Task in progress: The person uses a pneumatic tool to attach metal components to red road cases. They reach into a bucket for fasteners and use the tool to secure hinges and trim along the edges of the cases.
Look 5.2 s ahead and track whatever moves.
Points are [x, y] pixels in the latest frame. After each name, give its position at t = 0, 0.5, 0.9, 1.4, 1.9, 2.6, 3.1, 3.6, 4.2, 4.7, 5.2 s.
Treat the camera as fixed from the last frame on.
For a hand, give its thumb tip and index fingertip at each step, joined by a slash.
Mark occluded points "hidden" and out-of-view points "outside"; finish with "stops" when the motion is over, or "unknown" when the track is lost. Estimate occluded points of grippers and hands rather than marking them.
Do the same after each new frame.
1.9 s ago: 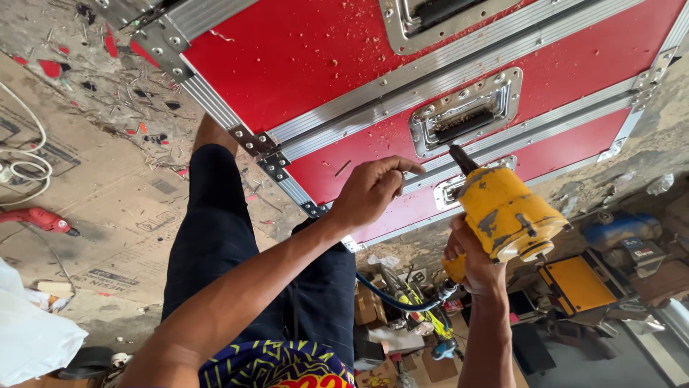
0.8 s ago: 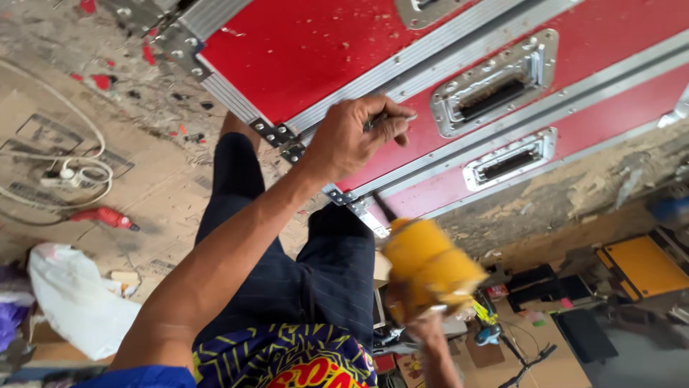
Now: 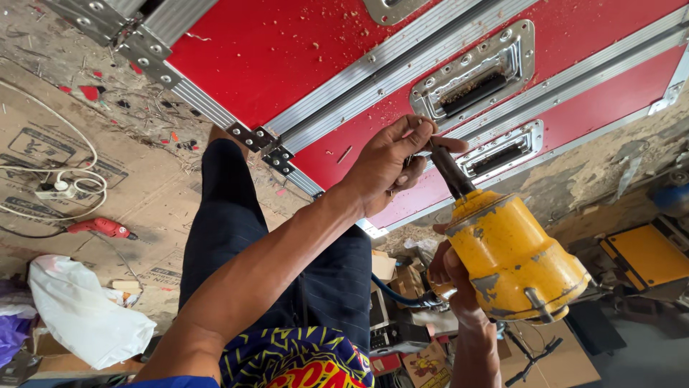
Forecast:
yellow pneumatic rivet gun: [510, 253] [545, 191] [557, 133] [575, 118] [486, 217] [456, 280] [466, 274] [464, 270] [481, 237] [511, 159] [522, 135]
handful of metal rivets: [410, 157] hidden hidden hidden [306, 107] [355, 133] [385, 142] [378, 140] hidden hidden hidden
left hand: [424, 120]/[431, 135] [468, 101]/[493, 96] [477, 88]/[495, 84] [395, 131]/[415, 131] [334, 93]/[337, 93] [383, 127]/[376, 145] [406, 135]/[413, 151] [396, 131]/[405, 147] [422, 116]/[430, 135] [443, 100]/[439, 129] [360, 150]/[367, 175]
right hand: [450, 248]/[441, 227] [483, 200]/[483, 192] [489, 150]/[489, 140] [501, 144]/[500, 141] [441, 230]/[440, 225] [403, 280]/[390, 254] [413, 272]/[400, 246] [413, 267]/[398, 242] [425, 228]/[415, 211] [448, 162]/[443, 162] [463, 164]/[468, 153]

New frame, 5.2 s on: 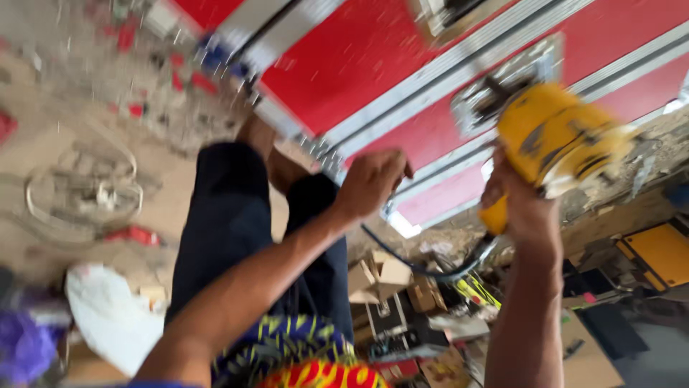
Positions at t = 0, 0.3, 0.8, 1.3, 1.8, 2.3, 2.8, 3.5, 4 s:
yellow pneumatic rivet gun: [554, 137] [564, 114] [353, 257] [362, 302] [403, 277] [528, 216] [568, 109] [588, 82] [435, 210]
handful of metal rivets: hidden hidden hidden [250, 124] [269, 113] hidden hidden hidden [311, 78]
left hand: [404, 155]/[407, 178] [367, 155]/[379, 165] [253, 145]/[252, 148] [288, 141]/[294, 152] [306, 143]/[326, 144] [442, 86]/[432, 107] [488, 26]/[492, 57] [395, 88]/[410, 85] [342, 69]/[347, 84]
right hand: [499, 165]/[503, 154] [521, 132]/[524, 137] [313, 268]/[312, 254] [304, 294]/[296, 262] [337, 275]/[320, 242] [461, 219]/[440, 206] [499, 113]/[487, 112] [500, 101]/[505, 104] [405, 206]/[378, 226]

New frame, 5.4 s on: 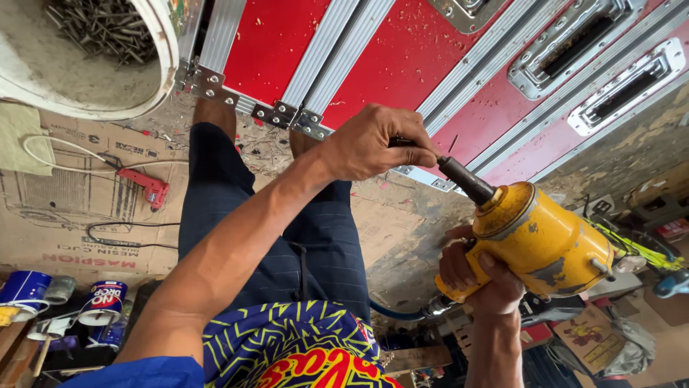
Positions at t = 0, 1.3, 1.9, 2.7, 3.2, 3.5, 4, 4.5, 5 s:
yellow pneumatic rivet gun: [535, 239] [612, 45] [629, 48] [399, 259] [489, 242] [503, 219] [531, 208] [566, 204] [621, 157]
handful of metal rivets: [398, 141] hidden hidden [348, 109] [364, 91] [366, 85] [380, 103] hidden hidden
left hand: [433, 167]/[431, 166] [450, 86]/[469, 97] [385, 86]/[420, 89] [380, 104]/[393, 102] [396, 97]/[393, 110] [401, 78]/[402, 105] [416, 113]/[425, 117] [432, 118]/[438, 110] [457, 115]/[443, 121]
right hand: [488, 259]/[452, 232] [523, 81]/[527, 89] [538, 87]/[547, 93] [366, 260]/[358, 245] [429, 244]/[406, 213] [440, 226]/[413, 197] [465, 217]/[434, 190] [496, 220]/[461, 198] [552, 197]/[523, 174]

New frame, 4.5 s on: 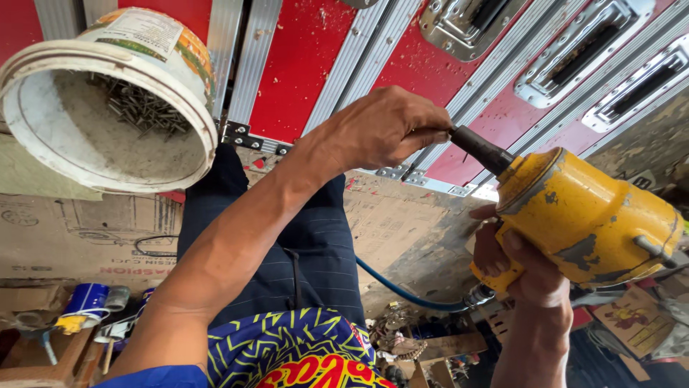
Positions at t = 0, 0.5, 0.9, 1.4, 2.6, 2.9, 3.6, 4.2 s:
yellow pneumatic rivet gun: [581, 218] [634, 172] [656, 47] [658, 81] [649, 137] [676, 118] outside outside
handful of metal rivets: hidden hidden hidden hidden [442, 35] hidden hidden [412, 84]
left hand: [443, 142]/[449, 132] [466, 142]/[454, 144] outside/[515, 20] outside [494, 36]/[501, 30] [505, 7]/[502, 14] outside [430, 78]/[444, 63]
right hand: [512, 236]/[477, 213] [566, 213]/[537, 188] [557, 94]/[537, 84] [562, 110]/[545, 99] [555, 168]/[513, 148] [579, 155]/[542, 137] [542, 42]/[533, 39] [535, 38]/[537, 33]

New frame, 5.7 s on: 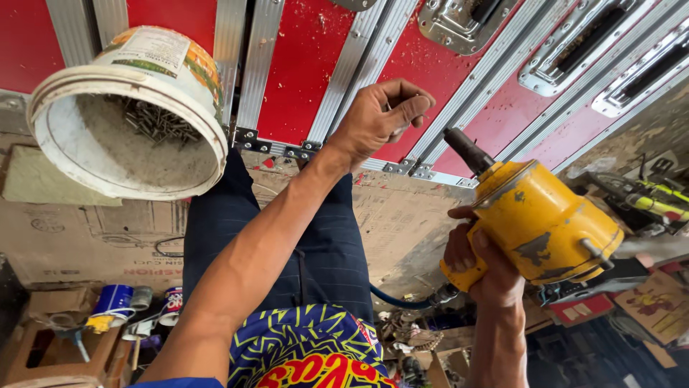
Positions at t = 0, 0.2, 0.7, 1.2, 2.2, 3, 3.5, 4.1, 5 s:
yellow pneumatic rivet gun: [540, 221] [543, 213] [546, 192] [586, 76] [585, 15] [398, 240] [471, 255] [488, 203] outside
handful of metal rivets: [393, 106] [396, 105] [410, 91] [405, 92] [396, 93] [356, 110] [341, 115] hidden hidden
left hand: [426, 103]/[431, 109] [435, 105]/[438, 110] [444, 92]/[437, 101] outside [414, 92]/[428, 78] [380, 107]/[385, 103] [371, 103]/[379, 109] [367, 67]/[374, 77] outside
right hand: [481, 234]/[455, 212] [480, 227]/[454, 207] [483, 212]/[458, 193] [497, 113]/[481, 105] [484, 75]/[498, 80] [369, 249]/[362, 245] [415, 258]/[394, 230] [420, 208]/[399, 183] outside/[448, 14]

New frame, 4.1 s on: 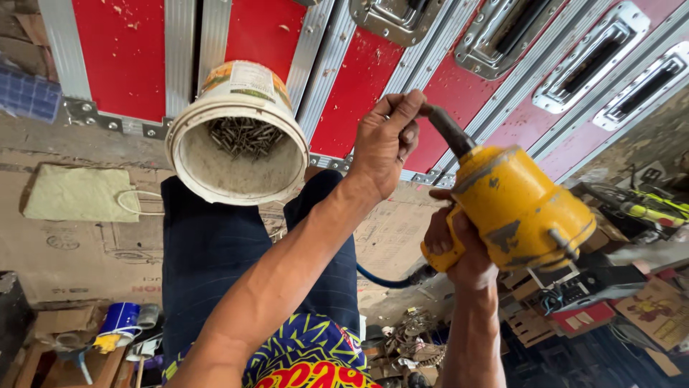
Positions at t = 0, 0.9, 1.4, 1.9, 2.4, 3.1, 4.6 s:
yellow pneumatic rivet gun: [519, 207] [587, 11] outside [613, 3] [440, 246] [494, 199] [534, 165]
handful of metal rivets: hidden hidden hidden hidden [392, 115] [374, 109] [396, 100]
left hand: [413, 96]/[415, 104] outside/[488, 18] [431, 106]/[443, 96] [415, 111]/[433, 91] [405, 121]/[418, 106] [369, 78]/[388, 65] [397, 71]/[409, 80]
right hand: [461, 213]/[437, 192] [498, 46]/[486, 57] [498, 40]/[506, 55] [532, 77]/[533, 87] [412, 257]/[403, 255] [444, 216]/[428, 202] [471, 188]/[445, 174]

